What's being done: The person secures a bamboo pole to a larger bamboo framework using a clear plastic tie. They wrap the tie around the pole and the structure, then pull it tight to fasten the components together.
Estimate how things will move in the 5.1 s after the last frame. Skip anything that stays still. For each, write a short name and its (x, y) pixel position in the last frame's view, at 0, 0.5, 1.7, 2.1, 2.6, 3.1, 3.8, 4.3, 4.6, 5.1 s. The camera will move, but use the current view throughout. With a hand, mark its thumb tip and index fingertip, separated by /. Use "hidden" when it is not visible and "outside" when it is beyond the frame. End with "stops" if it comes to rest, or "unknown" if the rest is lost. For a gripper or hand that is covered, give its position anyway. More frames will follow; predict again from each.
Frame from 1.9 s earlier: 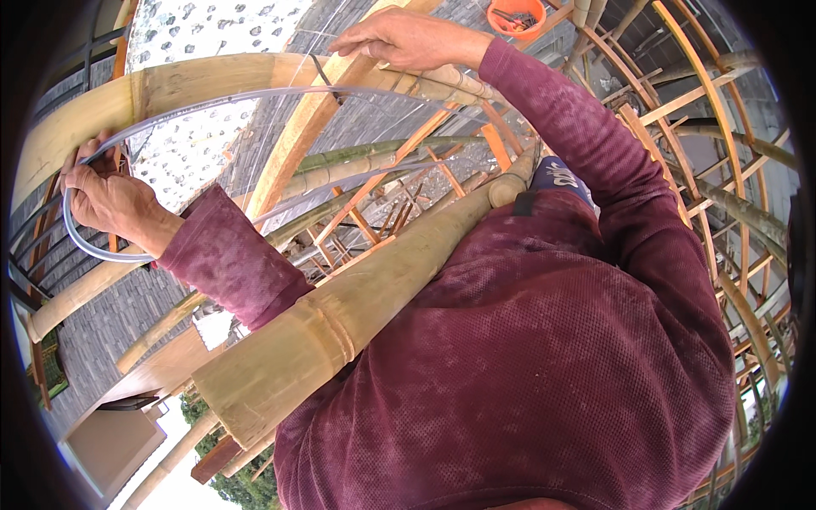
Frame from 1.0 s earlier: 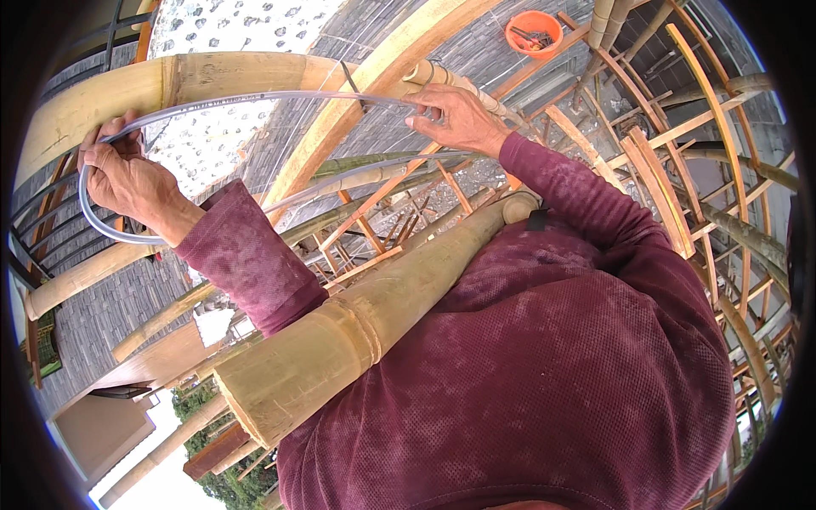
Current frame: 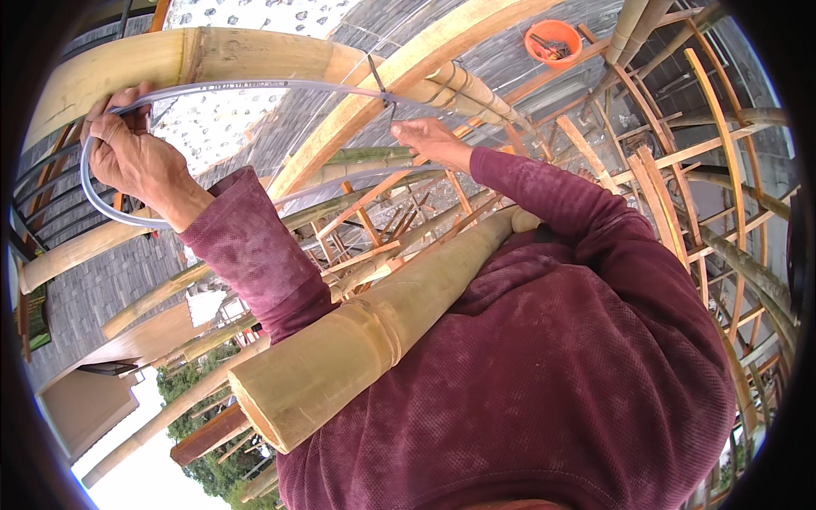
clear plastic tube: (198, 87) (191, 83) (266, 84) (260, 77) (262, 76) (280, 79) (274, 93) (270, 100) (272, 88) (274, 93)
left hand: (88, 126)/(117, 90) (74, 139)/(98, 100) (287, 69)/(282, 58) (232, 77)/(242, 71) (218, 82)/(231, 73) (271, 75)/(265, 64) (233, 102)/(231, 86) (202, 122)/(206, 99) (188, 124)/(206, 98) (170, 127)/(188, 98)
right hand: (394, 130)/(393, 135) (406, 111)/(410, 110) (397, 105)/(402, 101) (389, 103)/(393, 92) (368, 100)/(372, 91) (351, 92)/(364, 84) (389, 97)/(373, 85) (371, 94)/(373, 89) (370, 93)/(372, 88) (364, 99)/(361, 91)

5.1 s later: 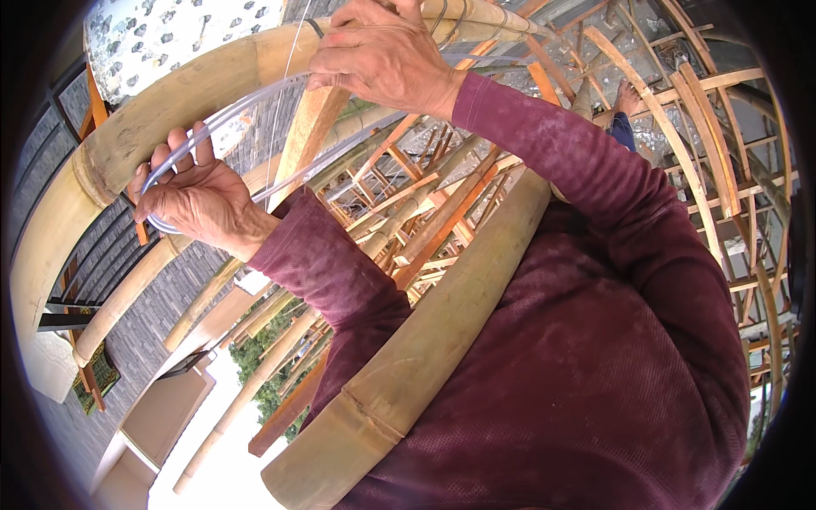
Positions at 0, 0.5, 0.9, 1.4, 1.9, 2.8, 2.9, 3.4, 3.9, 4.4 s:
clear plastic tube: (219, 120) (213, 117) (226, 109) (232, 106) (234, 105) (237, 102) stops
left hand: (135, 211)/(139, 167) (129, 236)/(131, 178) (205, 139)/(185, 127) (206, 132)/(202, 117) (209, 131)/(201, 116) (215, 127)/(204, 113) (215, 127)/(203, 111) (217, 123)/(204, 112) (223, 122)/(206, 108) (225, 115)/(207, 107)
right hand: (332, 77)/(324, 68) (347, 69)/(329, 65) (344, 70)/(331, 63) (350, 73)/(336, 65) (352, 74)/(340, 67) (349, 76)/(339, 70) stops

